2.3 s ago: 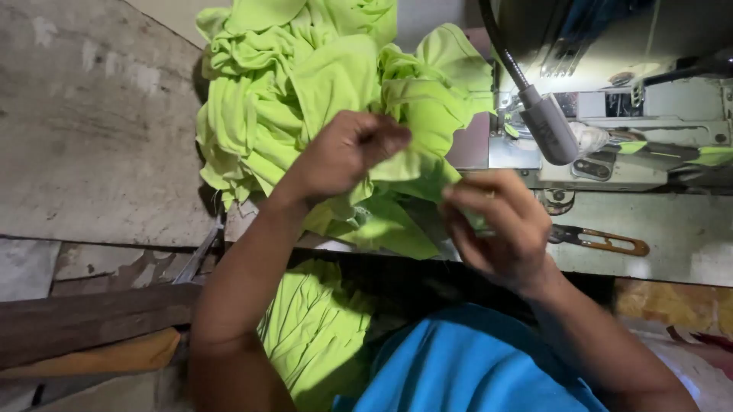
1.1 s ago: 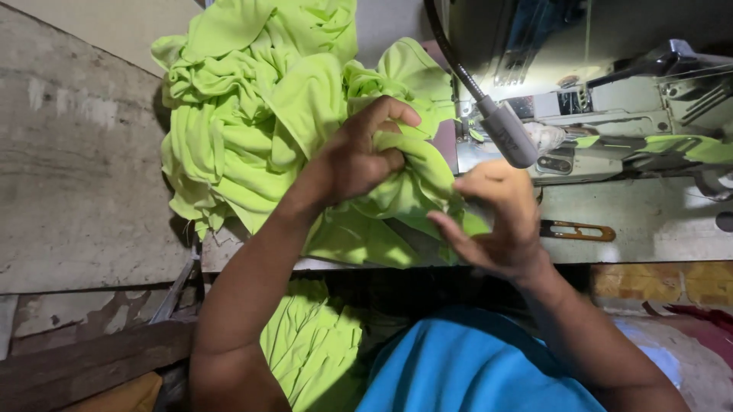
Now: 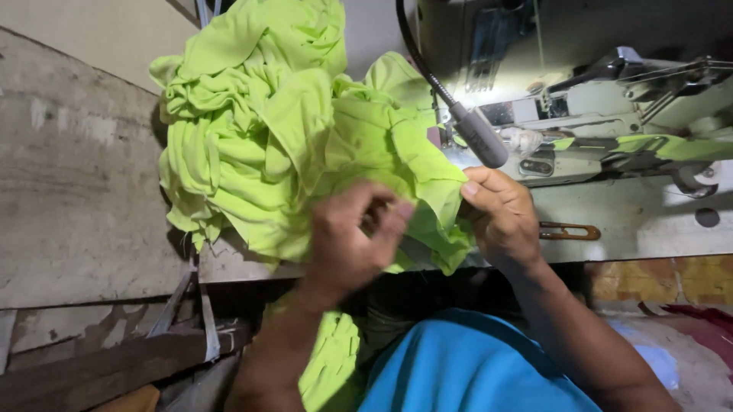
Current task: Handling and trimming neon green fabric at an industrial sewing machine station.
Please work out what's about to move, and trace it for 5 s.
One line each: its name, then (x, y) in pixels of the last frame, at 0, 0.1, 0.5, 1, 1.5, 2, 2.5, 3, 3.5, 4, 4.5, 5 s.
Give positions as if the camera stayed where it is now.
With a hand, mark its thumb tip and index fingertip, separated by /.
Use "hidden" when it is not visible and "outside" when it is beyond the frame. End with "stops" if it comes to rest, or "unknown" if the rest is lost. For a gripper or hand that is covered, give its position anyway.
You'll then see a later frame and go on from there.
neon green garment: (395, 189) (402, 192) (403, 213) (400, 220) (356, 231) (405, 206) (406, 185) (413, 182) (414, 179) (407, 175) stops
left hand: (416, 207)/(398, 204) (424, 214)/(407, 198) (364, 179)/(363, 161) (391, 209)/(386, 204) (342, 133)/(341, 132) (439, 143)/(433, 139) (446, 176)/(448, 161) (450, 180)/(454, 154) (461, 182)/(453, 146) (446, 180)/(453, 147) (449, 180)/(451, 148) (418, 162)/(440, 131)
right hand: (469, 186)/(456, 187) (463, 194)/(452, 197) (493, 192)/(480, 200) (440, 228)/(445, 210) (431, 289)/(419, 276) (449, 222)/(446, 217) (461, 227)/(456, 223) (468, 227)/(464, 226) (485, 218)/(480, 216) (485, 211)/(478, 205) (483, 214)/(476, 207) (481, 210)/(481, 186)

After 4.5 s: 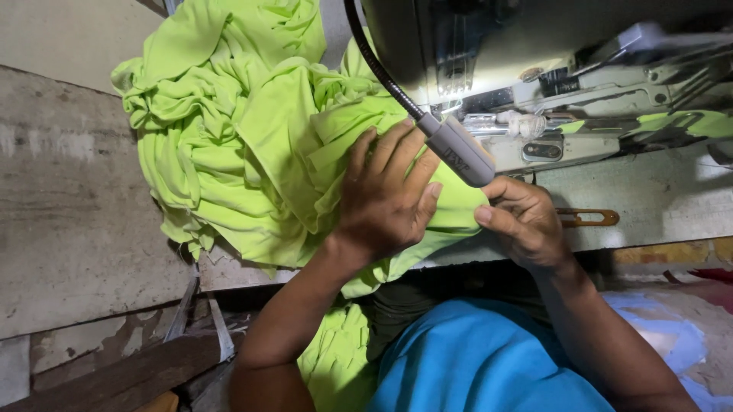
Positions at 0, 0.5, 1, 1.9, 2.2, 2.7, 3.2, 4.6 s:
neon green garment: (389, 177) (391, 183) (388, 182) (389, 178) (388, 166) (364, 180) (360, 178) (362, 161)
left hand: (433, 185)/(435, 146) (399, 163)/(422, 124) (378, 145)/(392, 136) (406, 204)/(411, 196) (370, 176)/(399, 160) (333, 164)/(331, 160) (420, 208)/(427, 196) (426, 200)/(431, 164)
right hand: (480, 213)/(473, 204) (476, 210)/(475, 183) (455, 181)/(472, 195) (496, 299)/(487, 295) (477, 259)/(465, 251) (449, 195)/(443, 183) (459, 276)/(446, 280) (457, 273)/(462, 264)

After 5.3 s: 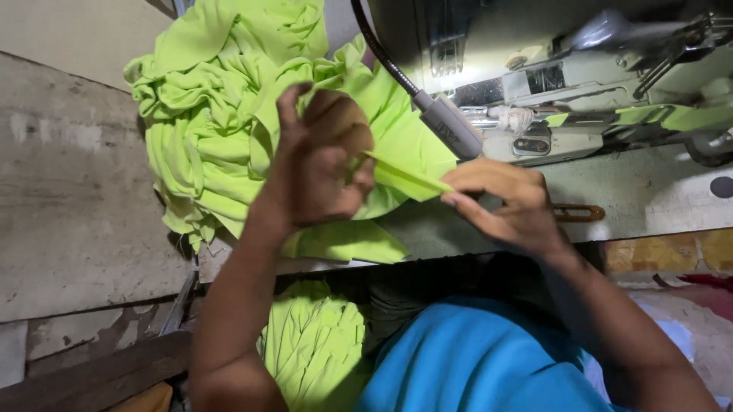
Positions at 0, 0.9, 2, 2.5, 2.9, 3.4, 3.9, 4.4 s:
neon green garment: (378, 143) (364, 155) (355, 145) (356, 144) (362, 141) (365, 143) (351, 132) (352, 133)
left hand: (362, 167)/(353, 157) (416, 200)/(424, 159) (351, 188)/(364, 179) (399, 185)/(404, 172) (402, 197)/(417, 196) (430, 210)/(421, 211) (403, 169)/(430, 155) (397, 174)/(431, 158)
right hand: (443, 194)/(441, 193) (430, 209)/(430, 206) (452, 171)/(439, 159) (435, 184)/(431, 155) (436, 178)/(433, 180) (453, 212)/(446, 211) (464, 157)/(468, 183) (476, 179)/(446, 158)

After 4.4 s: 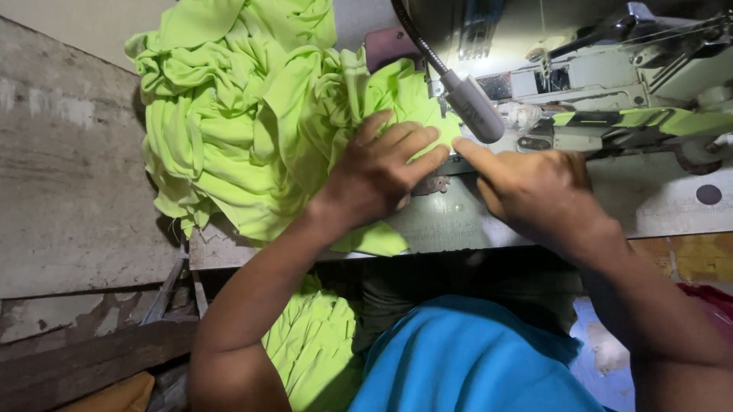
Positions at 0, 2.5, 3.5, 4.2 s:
neon green garment: (364, 120) (380, 101) stops
neon green garment: hidden (172, 142) (343, 185) (337, 210)
right hand: (485, 170)/(458, 148) (266, 226)/(262, 152) (424, 213)/(443, 184) (394, 182)/(387, 180)

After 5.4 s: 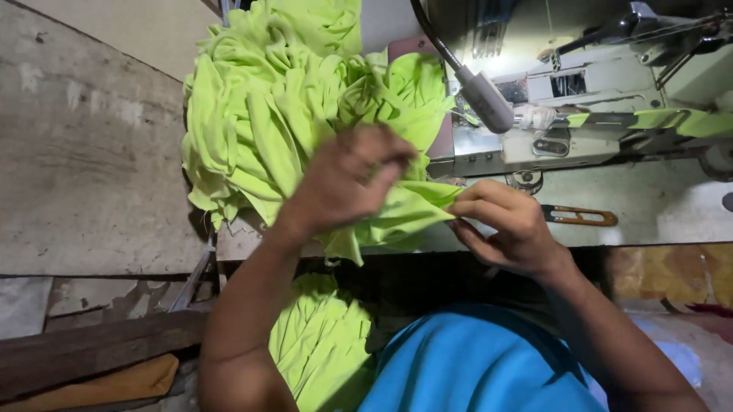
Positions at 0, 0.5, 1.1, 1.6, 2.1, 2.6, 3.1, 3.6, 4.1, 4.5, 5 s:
neon green garment: (384, 206) (398, 209) (397, 195) (407, 191) (423, 186) (427, 183) (430, 185) (433, 180) (429, 178) (429, 171) (424, 169)
left hand: (402, 165)/(416, 157) (353, 171)/(371, 156) (399, 116)/(412, 121) (415, 123)/(413, 119) (451, 118)/(446, 118) (454, 148)/(460, 139) (438, 139)/(457, 121) (432, 130)/(449, 120) (436, 109)/(432, 121) (442, 97)/(436, 105) (433, 82)/(440, 87)
right hand: (449, 219)/(446, 218) (481, 235)/(477, 228) (431, 171)/(429, 160) (446, 153)/(443, 146) (466, 190)/(465, 188) (479, 187)/(478, 190) (484, 181)/(482, 183) (488, 172)/(485, 175) (485, 169)/(481, 169) (479, 172)/(474, 168) (475, 175)/(473, 181)

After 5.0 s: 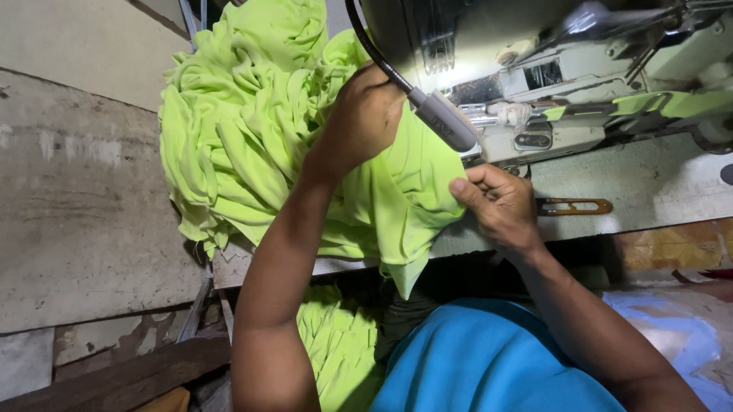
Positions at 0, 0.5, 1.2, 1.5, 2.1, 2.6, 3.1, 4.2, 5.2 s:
neon green garment: (401, 183) (402, 176) (392, 170) (397, 165) (384, 150) (389, 140) (395, 134) (373, 151) (374, 143)
neon green binding strip: (633, 104) (633, 104) (633, 104) (633, 104) (633, 104) (633, 104) (680, 133) (628, 114) (628, 114)
left hand: (398, 94)/(406, 97) (382, 95)/(377, 125) (452, 268)/(438, 224) (403, 185)/(404, 181) (397, 207)/(397, 144) (402, 209)/(410, 195) (400, 208)/(414, 195) (420, 209)/(413, 201) (379, 133)/(389, 134)
right hand: (454, 184)/(454, 189) (456, 178)/(450, 180) (448, 240)/(440, 241) (480, 267)/(476, 270) (457, 186)/(454, 180) outside (668, 151)/(674, 154) (452, 173)/(437, 179) (444, 189)/(447, 185)

